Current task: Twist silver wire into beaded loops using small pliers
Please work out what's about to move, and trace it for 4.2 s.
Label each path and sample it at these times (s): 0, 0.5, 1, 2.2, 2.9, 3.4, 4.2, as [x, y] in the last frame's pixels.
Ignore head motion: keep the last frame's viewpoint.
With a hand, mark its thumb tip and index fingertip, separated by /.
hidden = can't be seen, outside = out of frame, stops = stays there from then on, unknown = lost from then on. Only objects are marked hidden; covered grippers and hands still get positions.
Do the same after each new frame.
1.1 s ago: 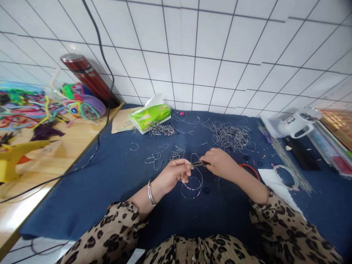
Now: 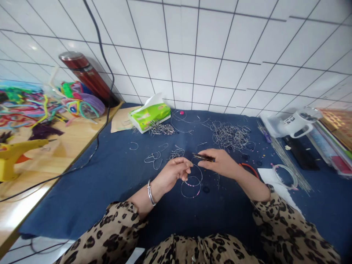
small metal pliers: [206, 158] [207, 156] [207, 157] [208, 170] [202, 168] stops
left hand: [190, 165]/[191, 166] [190, 160]/[193, 155] [194, 166]/[197, 166] [191, 162]/[192, 166] stops
right hand: [201, 163]/[198, 158] [202, 161]/[202, 163] [202, 163]/[201, 163] [211, 170]/[212, 171] [207, 169]/[208, 169] stops

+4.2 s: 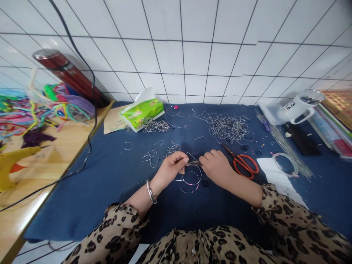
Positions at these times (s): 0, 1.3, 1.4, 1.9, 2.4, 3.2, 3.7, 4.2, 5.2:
right hand: [204, 162]/[204, 164] [201, 167]/[202, 165] [201, 166]/[202, 165] [199, 166]/[203, 166] [199, 167]/[202, 167] [200, 167]/[201, 165] stops

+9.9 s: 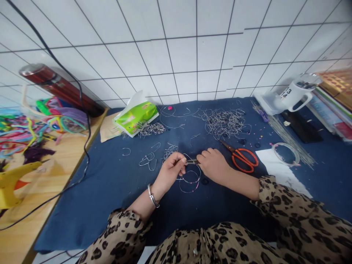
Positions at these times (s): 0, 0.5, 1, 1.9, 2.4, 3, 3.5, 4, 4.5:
left hand: [185, 159]/[186, 163] [185, 159]/[186, 162] [185, 158]/[185, 161] [186, 160]/[186, 163] [186, 160]/[187, 164] [186, 162]/[185, 154] [187, 163]/[184, 155] [187, 163]/[183, 157] [185, 161]/[182, 158]

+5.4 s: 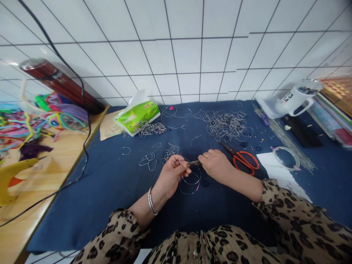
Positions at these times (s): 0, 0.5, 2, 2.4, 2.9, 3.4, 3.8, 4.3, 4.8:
left hand: [188, 164]/[185, 161] [189, 163]/[186, 161] [191, 166]/[186, 164] [190, 165]/[190, 166] [191, 166]/[192, 168] [189, 165]/[190, 167] stops
right hand: [203, 161]/[203, 163] [200, 165]/[202, 164] [202, 166]/[205, 166] [200, 166]/[204, 167] [201, 168]/[205, 169] [204, 162]/[205, 163] stops

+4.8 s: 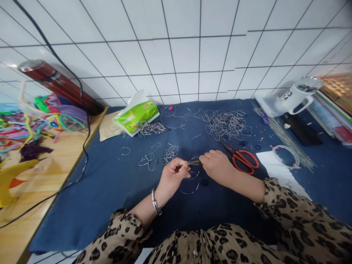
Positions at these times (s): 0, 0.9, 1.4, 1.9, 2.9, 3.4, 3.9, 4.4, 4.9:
beaded silver wire loop with bent ears: [190, 168] [190, 169] [191, 167] [185, 161] stops
left hand: [189, 165]/[188, 168] [189, 166]/[189, 169] [188, 164]/[189, 167] [178, 156]/[180, 157] stops
right hand: [205, 162]/[204, 164] [203, 167]/[205, 166] [203, 164]/[205, 164] [197, 164]/[198, 161] [196, 166]/[197, 162] [198, 164]/[197, 161] [197, 166]/[197, 162] [197, 166]/[196, 162] [199, 163]/[197, 160]

